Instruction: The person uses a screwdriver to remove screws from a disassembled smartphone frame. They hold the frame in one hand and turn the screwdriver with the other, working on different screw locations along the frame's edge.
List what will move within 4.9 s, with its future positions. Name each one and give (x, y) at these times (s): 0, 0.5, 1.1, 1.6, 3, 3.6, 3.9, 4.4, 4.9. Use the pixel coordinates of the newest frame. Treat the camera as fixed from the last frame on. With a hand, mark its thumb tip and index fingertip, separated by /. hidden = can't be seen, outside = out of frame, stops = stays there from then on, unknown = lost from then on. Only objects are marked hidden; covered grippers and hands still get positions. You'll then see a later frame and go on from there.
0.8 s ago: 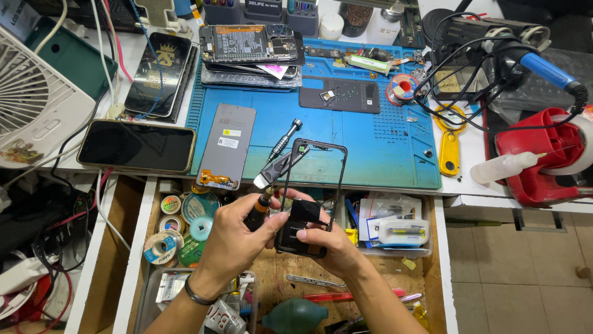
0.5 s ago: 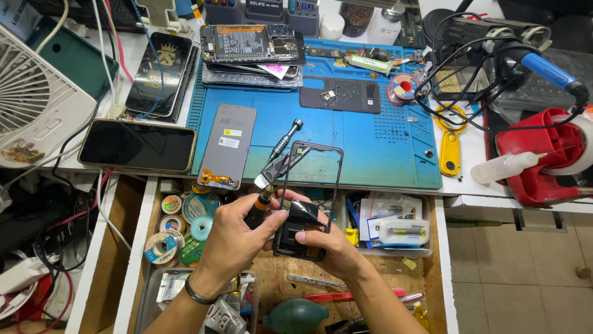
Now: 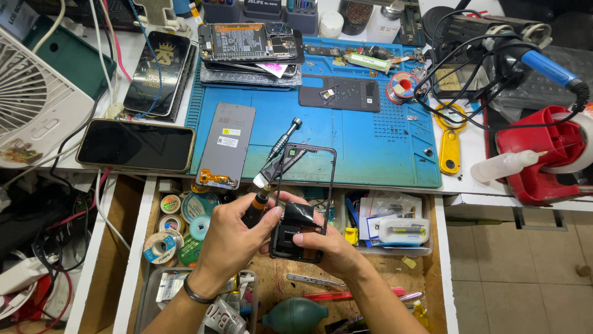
black smartphone frame: (303, 204) (288, 208) (304, 213) (306, 215) (340, 197) (331, 202) (325, 205) (315, 212) (302, 219)
black and orange screwdriver: (254, 211) (251, 211) (260, 217) (263, 219) (266, 217) (268, 215) (268, 213) (265, 211) (269, 206)
left hand: (279, 210)/(273, 216) (273, 209)/(267, 217) (277, 213)/(265, 226) (278, 216)/(267, 227) (277, 218)/(280, 190) (276, 217)/(280, 189) stops
right hand: (295, 238)/(277, 195) (337, 202)/(275, 196) (344, 202)/(278, 201) (344, 196)/(276, 197) (329, 209)/(325, 166) (319, 215)/(310, 175) (313, 221)/(302, 179) (308, 231)/(288, 188) (302, 233)/(283, 199)

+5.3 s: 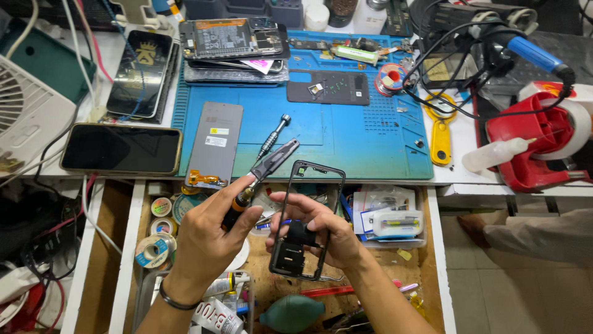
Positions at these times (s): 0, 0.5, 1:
black smartphone frame: (307, 221) (299, 246) (310, 192)
black and orange screwdriver: (234, 212) (228, 213) (216, 215)
left hand: (258, 212)/(253, 176) (260, 208)/(259, 211) (235, 189)/(235, 191)
right hand: (308, 227)/(271, 198) (314, 212)/(263, 236) (296, 214)/(289, 176)

